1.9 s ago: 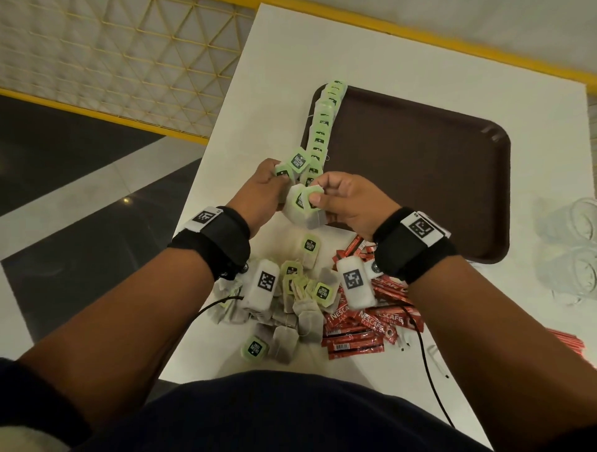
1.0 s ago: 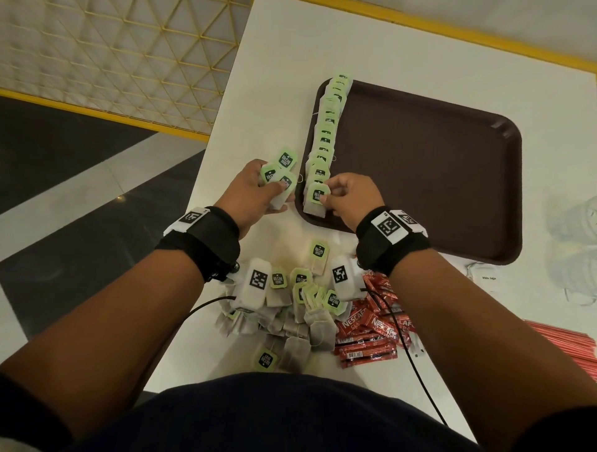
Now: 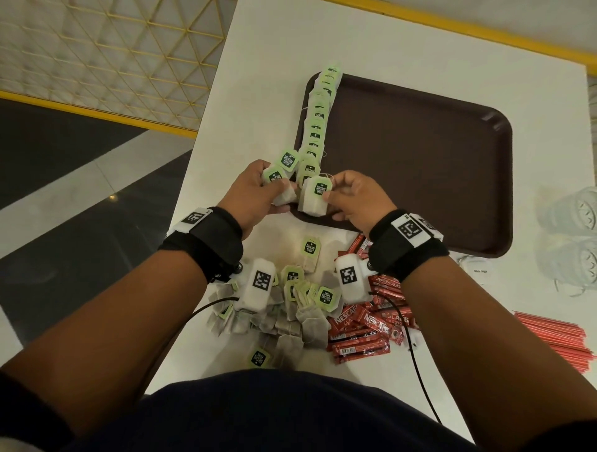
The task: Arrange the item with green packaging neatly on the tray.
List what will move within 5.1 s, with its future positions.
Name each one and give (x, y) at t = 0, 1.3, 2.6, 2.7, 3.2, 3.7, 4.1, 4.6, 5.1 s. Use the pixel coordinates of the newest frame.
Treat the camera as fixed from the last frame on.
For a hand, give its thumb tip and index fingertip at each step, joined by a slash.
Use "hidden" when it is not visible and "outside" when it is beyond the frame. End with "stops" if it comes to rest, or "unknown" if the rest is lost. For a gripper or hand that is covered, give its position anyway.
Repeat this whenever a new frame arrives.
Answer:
green-tagged tea bag: (287, 162) (299, 156) (349, 87) (348, 87) (351, 77) stops
green-tagged tea bag: (277, 181) (284, 173) (306, 101) (304, 101) (318, 97) (347, 94) stops
left hand: (284, 180)/(280, 173) (290, 171)/(286, 165) (311, 90)/(305, 91) (308, 91)/(306, 93) (318, 89)/(309, 78) (309, 84)/(303, 80) (301, 89)/(300, 87) (300, 206)/(296, 209) (272, 281)/(269, 256)
right hand: (323, 195)/(326, 190) (326, 170)/(330, 170) (352, 84)/(361, 81) (350, 84)/(360, 80) (326, 94)/(328, 96) (353, 95)/(356, 95) (359, 88)/(365, 99) (325, 246)/(328, 239) (310, 297)/(292, 275)

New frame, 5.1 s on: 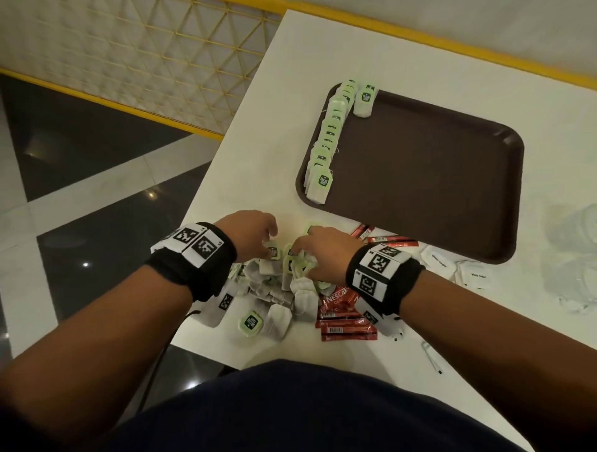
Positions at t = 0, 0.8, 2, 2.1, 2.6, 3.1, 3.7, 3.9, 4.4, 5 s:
green-tagged tea bag: hidden hidden (344, 117) (346, 113) (364, 103) (360, 105) (363, 95) hidden hidden hidden
green-tagged tea bag: hidden hidden hidden hidden (332, 102) (334, 103) (345, 106) (357, 107) (358, 112) hidden
green-tagged tea bag: hidden hidden hidden hidden hidden hidden (333, 96) (329, 99) (333, 104) (358, 112)
green-tagged tea bag: hidden (298, 201) (329, 101) (328, 97) (312, 91) (314, 92) (321, 94) stops
left hand: (273, 253)/(275, 233) (304, 191)/(305, 197) (343, 109)/(345, 105) (343, 105)/(343, 100) (330, 98)/(329, 93) (332, 96)/(331, 94) (339, 105)/(337, 98) (336, 104)/(336, 101) (330, 104)/(336, 101) (322, 103)/(330, 100)
right hand: (306, 272)/(292, 251) (311, 239)/(312, 231) (349, 122)/(357, 120) (351, 116)/(358, 115) (371, 108)/(374, 107) (367, 106)/(368, 107) (348, 111)/(350, 114) (359, 114)/(364, 114) (362, 107)/(371, 116) (360, 118)/(363, 119)

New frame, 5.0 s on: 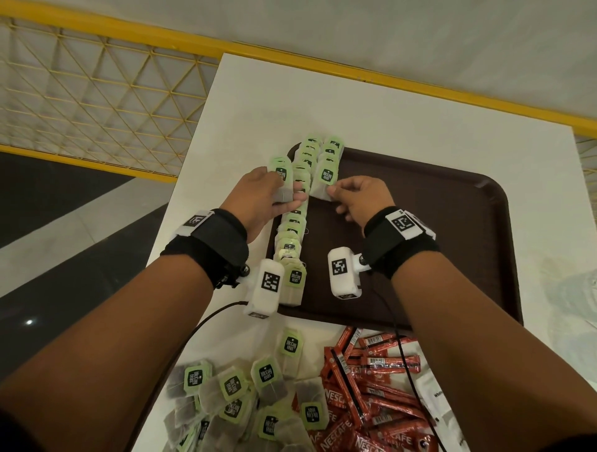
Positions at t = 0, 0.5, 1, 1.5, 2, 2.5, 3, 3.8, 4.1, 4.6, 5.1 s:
green-tagged tea bag: (282, 179) (291, 180) (321, 189) (321, 191) hidden hidden hidden hidden hidden hidden hidden
green-tagged tea bag: (275, 171) (277, 169) (283, 180) (296, 187) (320, 196) (321, 203) (320, 211) stops
green-tagged tea bag: hidden hidden hidden hidden hidden hidden hidden (276, 396) (278, 388) (287, 368) (329, 275)
green-tagged tea bag: hidden hidden hidden hidden hidden hidden hidden (237, 393) (243, 393) (251, 376) (263, 279)
left hand: (280, 181)/(290, 177) (288, 180)/(291, 175) (283, 179)/(292, 179) (296, 188)/(284, 187) (297, 185)/(292, 188) (275, 198)/(276, 201) (260, 340)/(253, 332) (246, 421)/(239, 371) (250, 425)/(247, 373) (258, 401)/(256, 366) (278, 278)/(273, 266)
right hand: (327, 187)/(331, 188) (327, 175)/(334, 189) (328, 197)/(330, 196) (326, 187)/(334, 193) (322, 202)/(328, 204) (326, 202)/(341, 206) (285, 369)/(283, 348) (278, 380)/(276, 372) (278, 376)/(277, 362) (283, 356)/(292, 355) (333, 274)/(330, 266)

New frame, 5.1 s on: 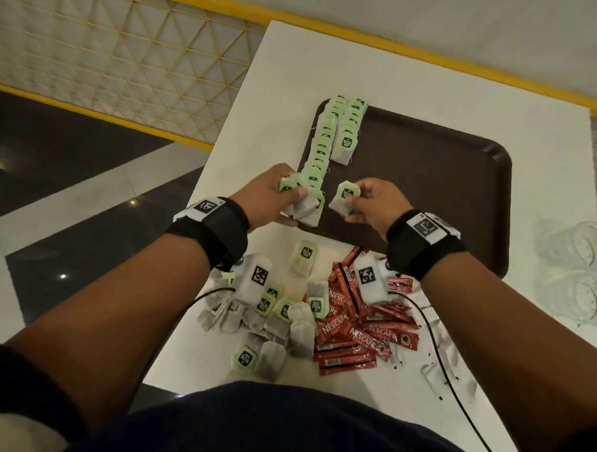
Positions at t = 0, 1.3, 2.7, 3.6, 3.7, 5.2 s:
green-tagged tea bag: (344, 199) (343, 136) hidden hidden hidden hidden
green-tagged tea bag: hidden (318, 146) (340, 150) hidden hidden hidden
green-tagged tea bag: hidden hidden (325, 161) (337, 164) (337, 161) hidden
green-tagged tea bag: hidden hidden hidden (312, 160) (318, 161) (335, 178)
green-tagged tea bag: (291, 192) (301, 147) (305, 154) (298, 156) (303, 157) (302, 167)
left hand: (303, 190)/(300, 184) (322, 146)/(316, 139) (318, 157)/(317, 151) (307, 159)/(308, 153) (313, 159)/(313, 154) (305, 164)/(310, 166)
right hand: (347, 200)/(345, 193) (323, 150)/(329, 156) (328, 165)/(332, 166) (342, 161)/(350, 164) (332, 160)/(337, 167) (339, 179)/(342, 183)

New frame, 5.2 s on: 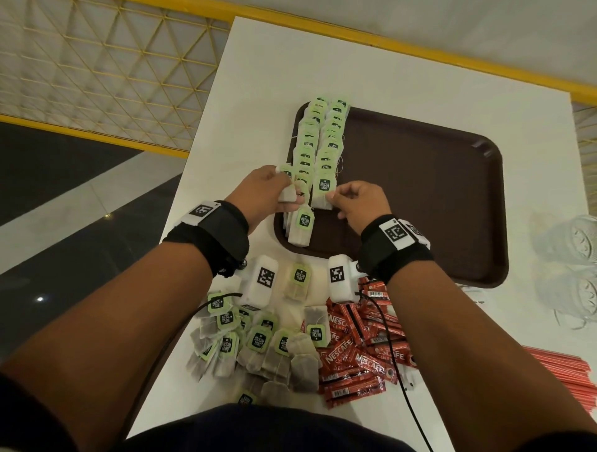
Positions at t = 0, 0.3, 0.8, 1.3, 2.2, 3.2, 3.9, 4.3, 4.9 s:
green-tagged tea bag: (286, 184) (296, 184) (321, 194) (321, 200) (323, 200) (323, 200) hidden hidden hidden
green-tagged tea bag: (316, 326) (316, 326) (316, 326) (316, 326) (315, 315) (334, 227) (322, 207) (325, 207) hidden
green-tagged tea bag: (298, 281) (298, 281) (298, 281) (298, 281) (300, 275) (310, 264) (291, 226) (302, 210) (323, 218)
left hand: (290, 180)/(295, 181) (292, 177)/(301, 189) (315, 189)/(314, 193) (284, 197)/(288, 198) (309, 281)/(289, 259) (308, 270)/(301, 264) (293, 229)/(284, 221) (301, 204)/(302, 197) (302, 229)/(288, 212)
right hand: (327, 192)/(331, 195) (322, 192)/(334, 199) (324, 197)/(327, 201) (326, 203)/(333, 207) (308, 321)/(311, 301) (336, 232)/(343, 228) (324, 208)/(333, 216) (323, 204)/(330, 208) (323, 219)/(335, 217)

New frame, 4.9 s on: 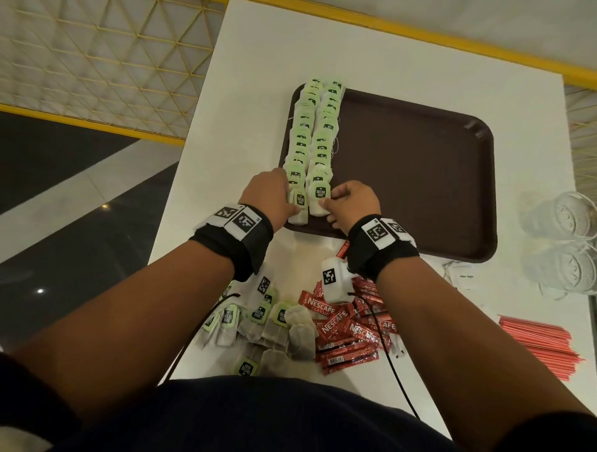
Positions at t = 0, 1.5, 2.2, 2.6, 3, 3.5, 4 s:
green-tagged tea bag: hidden hidden hidden (299, 319) (300, 324) (305, 318) (327, 281)
green-tagged tea bag: hidden hidden hidden (279, 324) (279, 324) (283, 324) (291, 283)
left hand: (298, 207)/(285, 191) (288, 204)/(283, 189) (290, 200)/(281, 186) (271, 248)/(263, 246) (279, 313)/(273, 285) (289, 335)/(284, 298) (297, 297)/(291, 285)
right hand: (319, 199)/(330, 196) (339, 103)/(339, 120) (350, 118)/(346, 127) (302, 254)/(304, 247) (298, 339)/(297, 309) (308, 311)/(306, 306) (320, 272)/(334, 276)

